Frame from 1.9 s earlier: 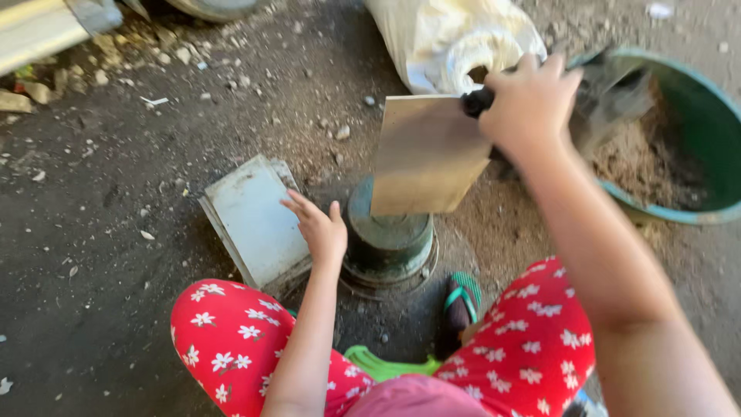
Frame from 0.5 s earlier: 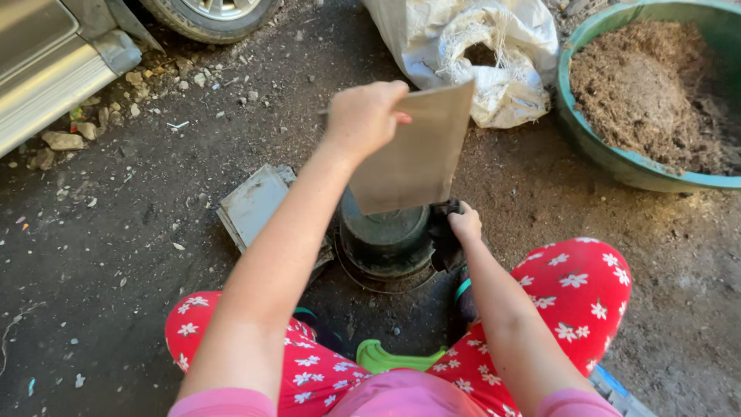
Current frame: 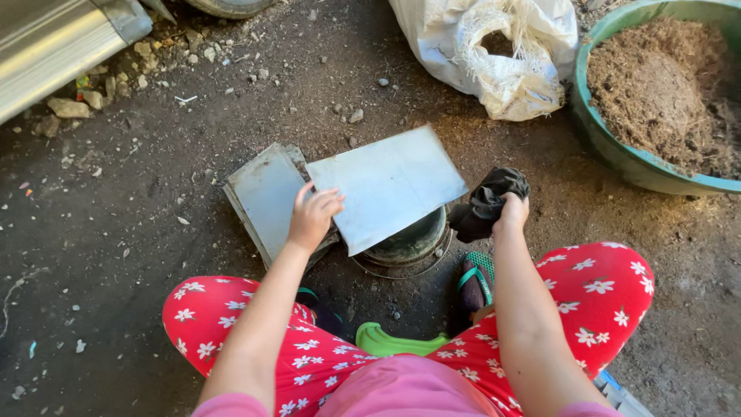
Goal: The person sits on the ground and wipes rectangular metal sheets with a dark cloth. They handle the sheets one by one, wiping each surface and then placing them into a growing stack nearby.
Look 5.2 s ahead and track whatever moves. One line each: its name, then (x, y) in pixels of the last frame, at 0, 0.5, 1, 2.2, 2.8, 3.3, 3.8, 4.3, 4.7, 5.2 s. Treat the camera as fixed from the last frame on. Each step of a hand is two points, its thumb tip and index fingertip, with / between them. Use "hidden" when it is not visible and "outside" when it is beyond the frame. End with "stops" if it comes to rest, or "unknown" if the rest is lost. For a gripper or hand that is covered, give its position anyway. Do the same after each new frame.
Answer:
rectangular metal sheet: (387, 188) (399, 197) (408, 204) (391, 205) (371, 196) (371, 196) (369, 197) (366, 211) (379, 226) (394, 228)
dark cloth: (489, 203) (505, 178) (374, 205) (531, 202) (487, 159) (521, 146) (566, 141) (555, 143) (550, 146) (500, 159)
left hand: (335, 202)/(344, 203) (321, 219)/(325, 222) (350, 237)/(350, 234) (331, 225)/(324, 227) (448, 160)/(470, 171) (503, 146)/(498, 143) (420, 205)/(444, 188) (409, 167)/(404, 148) (358, 158)/(335, 157) (320, 216)/(312, 228)
right hand: (504, 187)/(514, 171) (526, 166)/(517, 155) (358, 229)/(342, 212) (511, 196)/(504, 176) (502, 177)/(512, 129) (535, 157)/(536, 127) (576, 145)/(598, 110) (560, 145)/(579, 111) (557, 147)/(570, 113) (507, 152)/(509, 119)

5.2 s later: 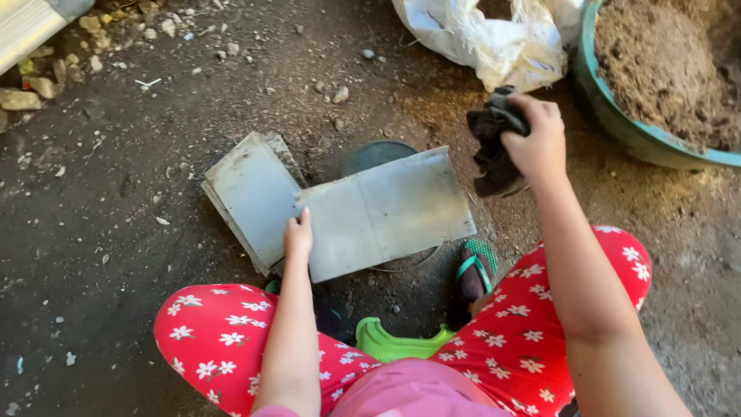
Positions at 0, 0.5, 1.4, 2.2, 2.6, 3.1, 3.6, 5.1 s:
rectangular metal sheet: (386, 213) (395, 211) (378, 213) (386, 197) (373, 171) (385, 169) (338, 105) outside
dark cloth: (498, 142) (382, 200) (443, 162) (522, 199) (468, 95) (528, 128) (459, 130) (381, 185)
left hand: (307, 205)/(300, 217) (318, 219)/(315, 226) (312, 213)/(309, 222) (311, 213)/(309, 220) (307, 185)/(303, 191) (303, 188)/(302, 190) (251, 198)/(258, 198) (338, 167)/(337, 160)
right hand: (505, 134)/(508, 98) (350, 225)/(339, 195) (423, 165)/(411, 152) (510, 182)/(512, 166) (467, 132)/(453, 91) (513, 130)/(516, 107) (489, 120)/(474, 116) outside

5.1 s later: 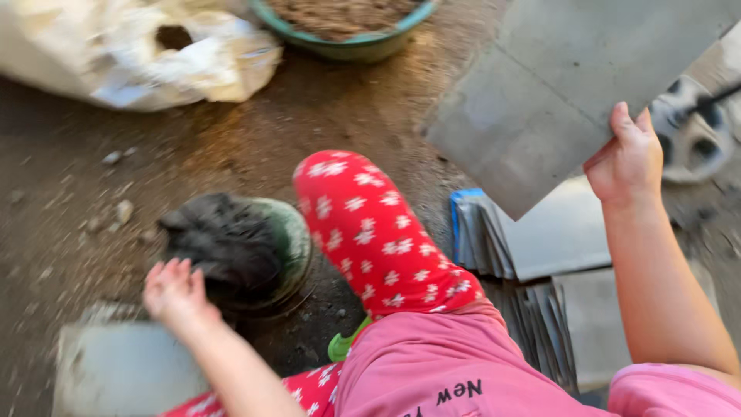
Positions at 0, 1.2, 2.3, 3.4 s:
rectangular metal sheet: (579, 81) (569, 220) (573, 231) hidden
dark cloth: (220, 246) (220, 246) (220, 246) (230, 224)
left hand: (163, 272)/(158, 267) (153, 316)/(146, 311) (162, 352)/(152, 354) (207, 386)/(202, 408)
right hand: (618, 112)/(622, 87) (613, 222)/(637, 222) (499, 230)/(520, 227) (231, 263)/(204, 242)

